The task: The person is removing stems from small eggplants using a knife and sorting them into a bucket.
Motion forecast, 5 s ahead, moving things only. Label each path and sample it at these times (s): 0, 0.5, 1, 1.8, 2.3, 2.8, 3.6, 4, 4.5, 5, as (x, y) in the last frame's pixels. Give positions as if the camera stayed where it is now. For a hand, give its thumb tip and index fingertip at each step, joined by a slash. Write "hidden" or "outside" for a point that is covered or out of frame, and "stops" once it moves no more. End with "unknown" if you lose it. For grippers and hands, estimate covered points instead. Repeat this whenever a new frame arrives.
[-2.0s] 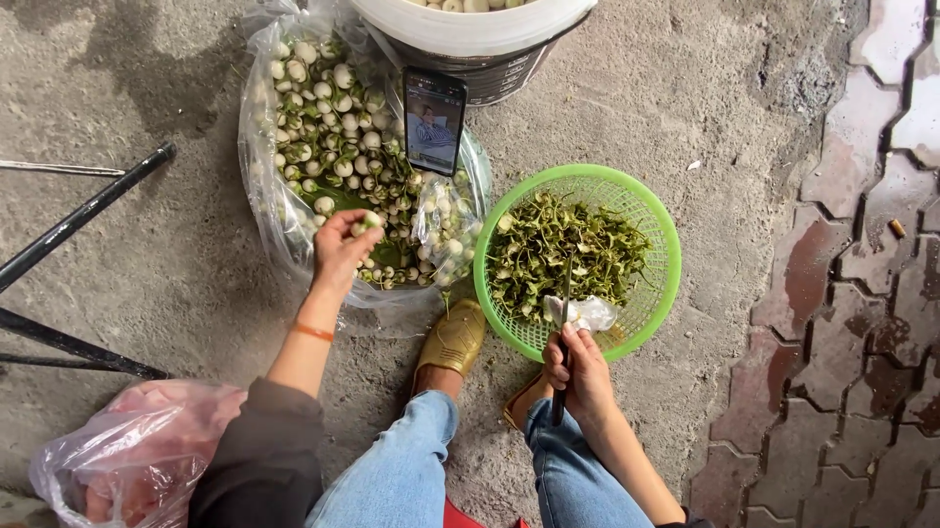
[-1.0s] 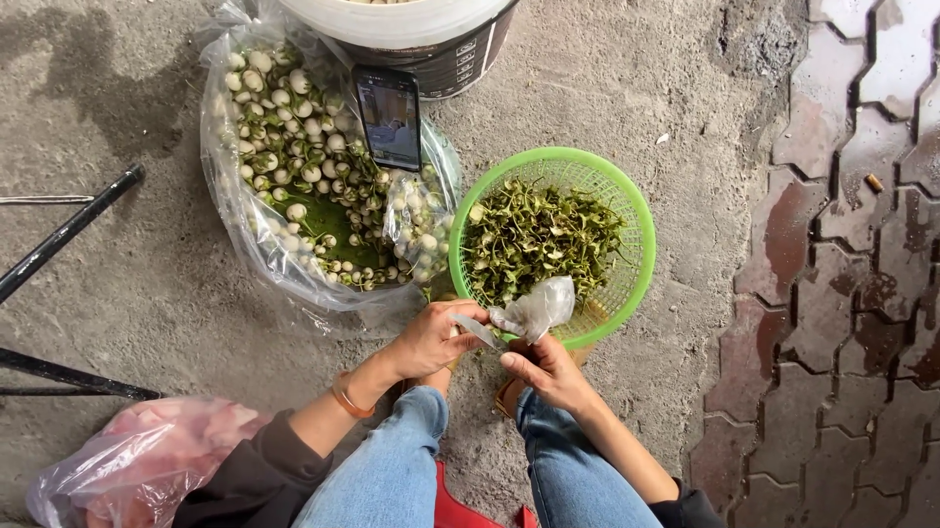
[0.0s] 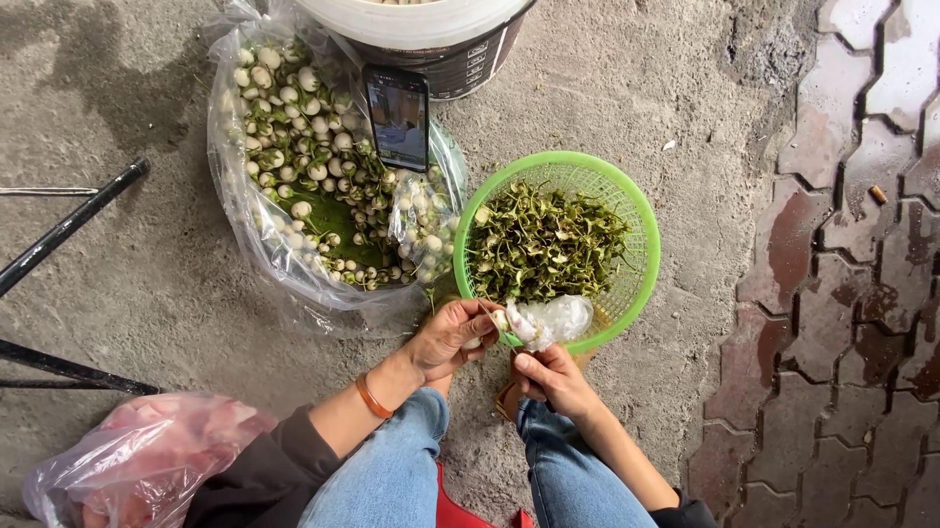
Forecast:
dark-handled knife: (513, 345) (518, 341) (533, 341) (535, 333) (513, 335) (515, 344) (554, 328) stops
handful of small white eggplants: (483, 331) (486, 327) (352, 244) (383, 257) (445, 294) (492, 324) (459, 317) (382, 270) (406, 263) (385, 271)
left hand: (494, 319)/(502, 315) (501, 334)/(501, 319) (378, 245)/(372, 236) (399, 265)/(393, 248) (468, 309)/(462, 277) (511, 334)/(509, 312) (461, 291)/(474, 292) (392, 242)/(388, 240) (419, 266)/(415, 255) (406, 283)/(396, 270)
right hand: (521, 357)/(504, 350) (525, 352)/(506, 329) (537, 337)/(530, 351) (535, 330)/(535, 349) (507, 349)/(512, 369) (521, 347)/(517, 340) (556, 313)/(560, 330) stops

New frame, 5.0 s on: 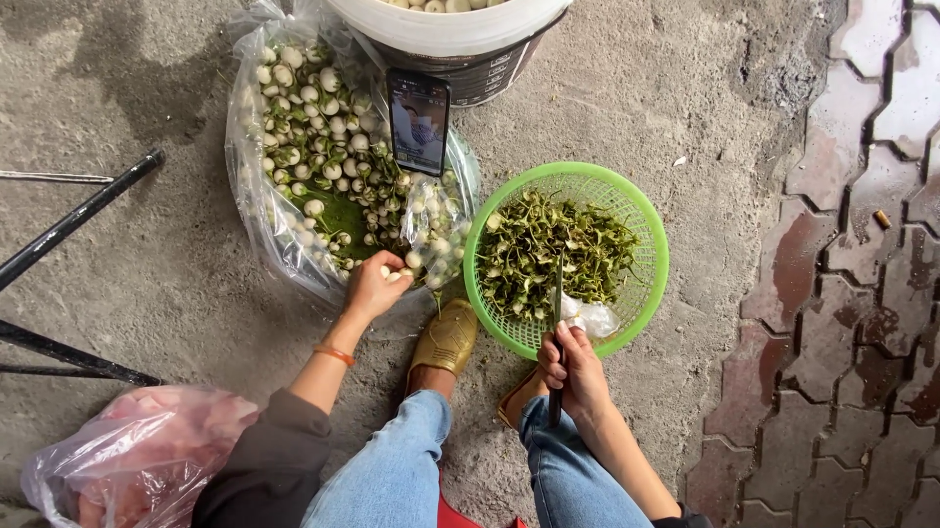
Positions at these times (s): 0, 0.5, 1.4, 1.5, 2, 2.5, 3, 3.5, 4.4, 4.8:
dark-handled knife: (557, 334) (534, 345) (539, 340) (558, 337) (555, 332) (555, 333) (548, 332) (551, 343) (523, 345) (525, 345)
handful of small white eggplants: (392, 273) (406, 290) (505, 346) (503, 336) (489, 288) hidden hidden hidden hidden hidden
handful of small white eggplants: hidden hidden hidden hidden hidden hidden hidden (375, 262) (503, 328) (503, 333)
left hand: (412, 285)/(403, 272) (425, 280)/(422, 261) (527, 332)/(531, 323) (517, 320)/(524, 312) (492, 262)/(506, 259) (338, 155)/(342, 164) (450, 276)/(450, 248) (384, 267)/(383, 259) (515, 333)/(518, 310) (518, 339)/(519, 321)
right hand: (561, 322)/(568, 341) (533, 342)/(533, 363) (550, 336)/(543, 346) (563, 328)/(556, 339) (559, 328)/(546, 356) (555, 327)/(553, 351) (546, 326)/(545, 334) (554, 320)/(556, 338) (523, 340)/(533, 371) (522, 354)/(532, 375)

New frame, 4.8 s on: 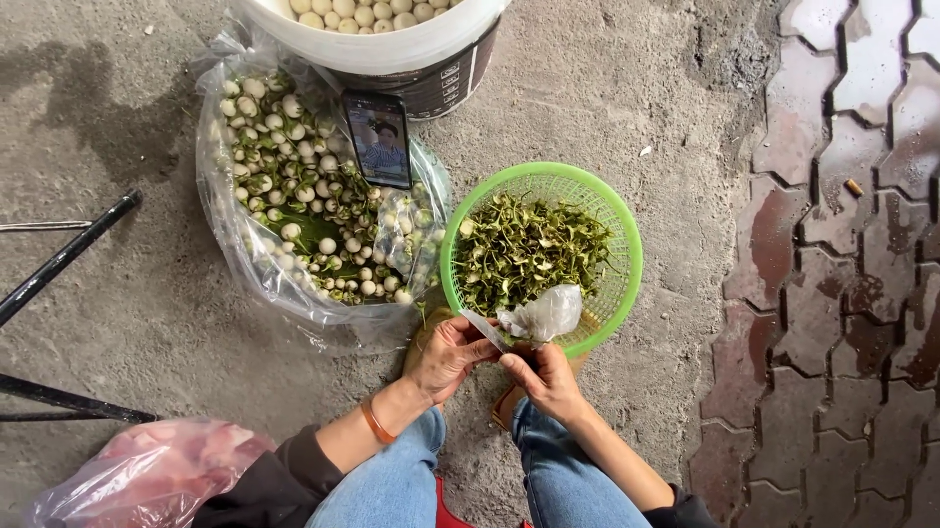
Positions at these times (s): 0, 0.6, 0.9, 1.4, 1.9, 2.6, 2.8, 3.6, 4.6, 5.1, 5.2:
dark-handled knife: (502, 348) (509, 351) (503, 348) (520, 360) (536, 371) (534, 342) (533, 343) (524, 336) (500, 337) (510, 340) (518, 344)
handful of small white eggplants: (483, 337) (492, 332) (487, 335) (496, 312) (462, 290) (376, 284) hidden hidden (467, 323) (482, 334) (491, 332)
left hand: (497, 342)/(498, 324) (497, 337)/(489, 322) (500, 343)/(496, 326) (489, 317)/(498, 303) (464, 303)/(460, 277) (405, 274)/(398, 270) (392, 285)/(383, 263) (396, 297)/(387, 279) (503, 328)/(500, 306) (511, 339)/(518, 321) (512, 338)/(516, 321)
right hand: (500, 356)/(512, 376) (512, 363)/(520, 371) (506, 356)/(509, 364) (515, 351)/(519, 334) (514, 327)/(513, 343) (532, 323)/(532, 333) (530, 320)/(523, 326) (517, 320)/(524, 329) (508, 343)/(502, 348) (511, 346)/(509, 330) (523, 342)/(517, 329)

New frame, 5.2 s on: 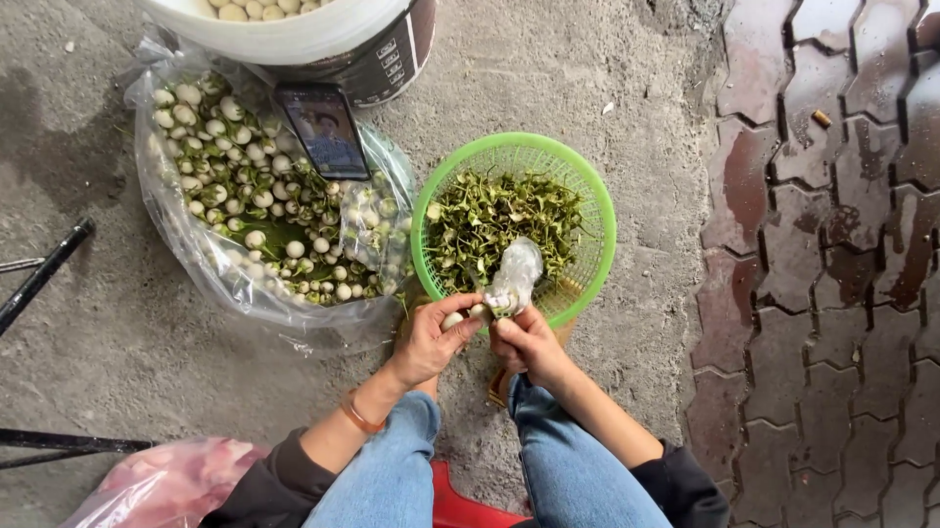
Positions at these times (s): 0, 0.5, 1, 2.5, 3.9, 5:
handful of small white eggplants: (463, 315) (445, 313) (408, 322) (454, 320) (270, 259) (465, 329)
left hand: (484, 319)/(487, 301) (461, 313)/(468, 297) (416, 313)/(424, 303) (471, 321)/(473, 311) (276, 249)/(268, 231) (473, 314)/(481, 306)
right hand: (500, 320)/(493, 308) (487, 336)/(470, 312) (505, 297)/(505, 311) (487, 335)/(479, 310) (495, 302)/(505, 317) (494, 332)/(485, 329)

